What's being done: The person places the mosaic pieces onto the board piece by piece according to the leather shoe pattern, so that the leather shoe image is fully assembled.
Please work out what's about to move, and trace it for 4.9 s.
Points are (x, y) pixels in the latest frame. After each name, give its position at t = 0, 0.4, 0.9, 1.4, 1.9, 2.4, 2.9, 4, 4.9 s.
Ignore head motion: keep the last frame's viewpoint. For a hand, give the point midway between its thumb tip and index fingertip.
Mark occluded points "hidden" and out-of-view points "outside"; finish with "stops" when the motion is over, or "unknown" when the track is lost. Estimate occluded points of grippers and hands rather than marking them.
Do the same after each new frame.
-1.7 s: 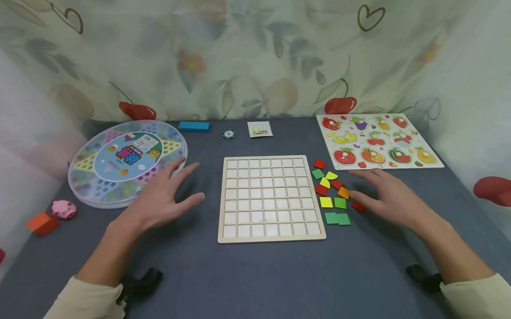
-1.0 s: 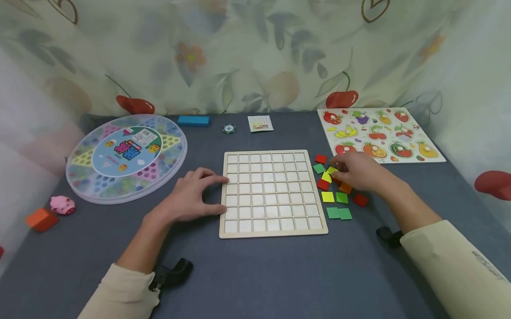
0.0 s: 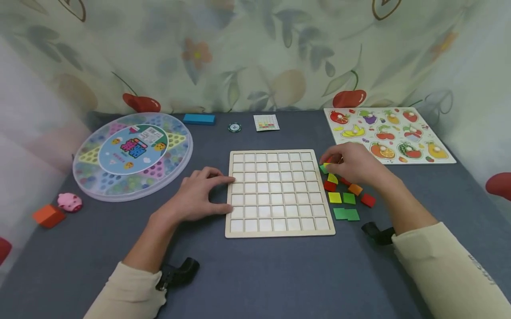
yellow quarter-circle mosaic piece: (327, 165) (289, 175) (253, 185) (250, 188) stops
yellow quarter-circle mosaic piece: (332, 178) (332, 178) (332, 178) (332, 178) (332, 178) (332, 178) (331, 178) (284, 181) (274, 189)
right hand: (321, 167) (287, 171) (255, 181) (251, 186) (252, 186) (300, 176) (327, 179) (284, 180) (272, 185)

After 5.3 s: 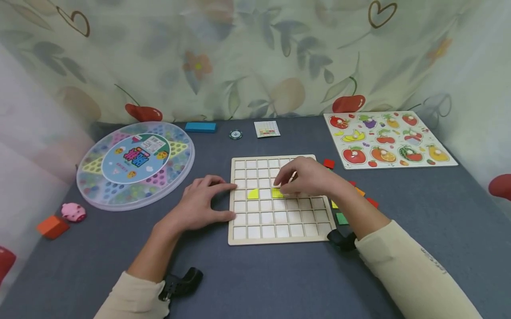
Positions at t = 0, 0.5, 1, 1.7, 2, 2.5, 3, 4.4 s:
yellow square mosaic piece: (334, 205) (334, 205) (338, 203) (292, 192) (274, 197) (266, 206) stops
right hand: (278, 188) (322, 197) (330, 203) (289, 189) (273, 194) (265, 202) (265, 202) (351, 192)

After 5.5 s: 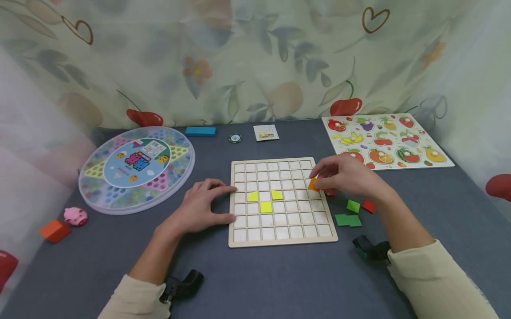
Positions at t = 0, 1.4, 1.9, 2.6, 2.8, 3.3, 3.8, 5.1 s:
orange square mosaic piece: (314, 184) (253, 208) stops
green square mosaic piece: (343, 220) (343, 220) (343, 220) (343, 220) (343, 220) (341, 217) (317, 201) (254, 222)
right hand: (310, 182) (250, 205) (254, 205) (309, 206) (324, 211) (334, 215) (313, 198) (253, 216)

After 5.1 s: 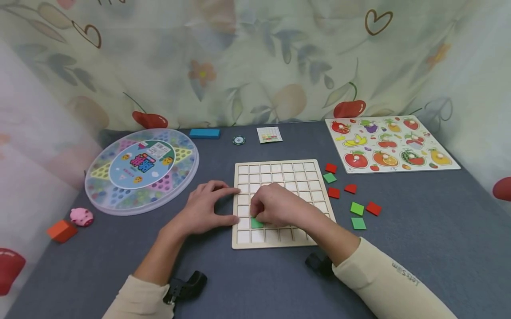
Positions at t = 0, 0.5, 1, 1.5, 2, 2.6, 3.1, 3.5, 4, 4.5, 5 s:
red square mosaic piece: (334, 192) (334, 192) (333, 192) (332, 192) (333, 193) (311, 194) (281, 210) (270, 222) stops
right hand: (257, 218) (261, 216) (307, 198) (327, 191) (330, 191) (306, 192) (279, 205) (268, 215) (267, 217) (283, 212) (315, 206)

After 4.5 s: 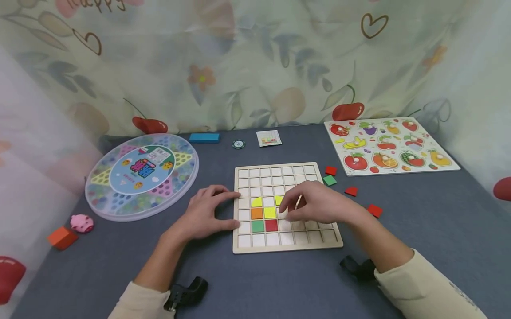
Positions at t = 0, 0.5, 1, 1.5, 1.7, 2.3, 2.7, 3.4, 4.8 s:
red square mosaic piece: (375, 211) (374, 210) (374, 209) (373, 208) (371, 208) (338, 201) (310, 212) (284, 225) (285, 225)
right hand: (284, 215) (316, 208) (356, 207) (368, 207) (364, 206) (331, 200) (306, 209) (281, 219) (350, 209)

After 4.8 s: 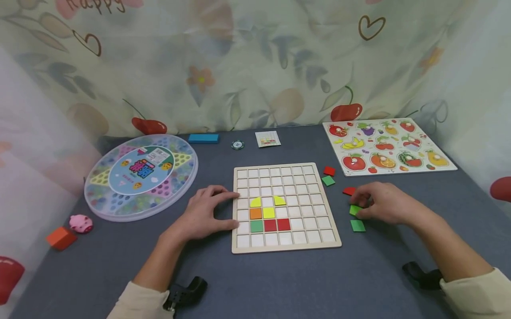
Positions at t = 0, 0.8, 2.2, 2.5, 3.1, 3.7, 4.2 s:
lime green square mosaic piece: (355, 211) (338, 206) (296, 223) stops
right hand: (349, 209) (332, 204) (291, 219) (292, 219) (291, 220) (308, 217) (345, 223)

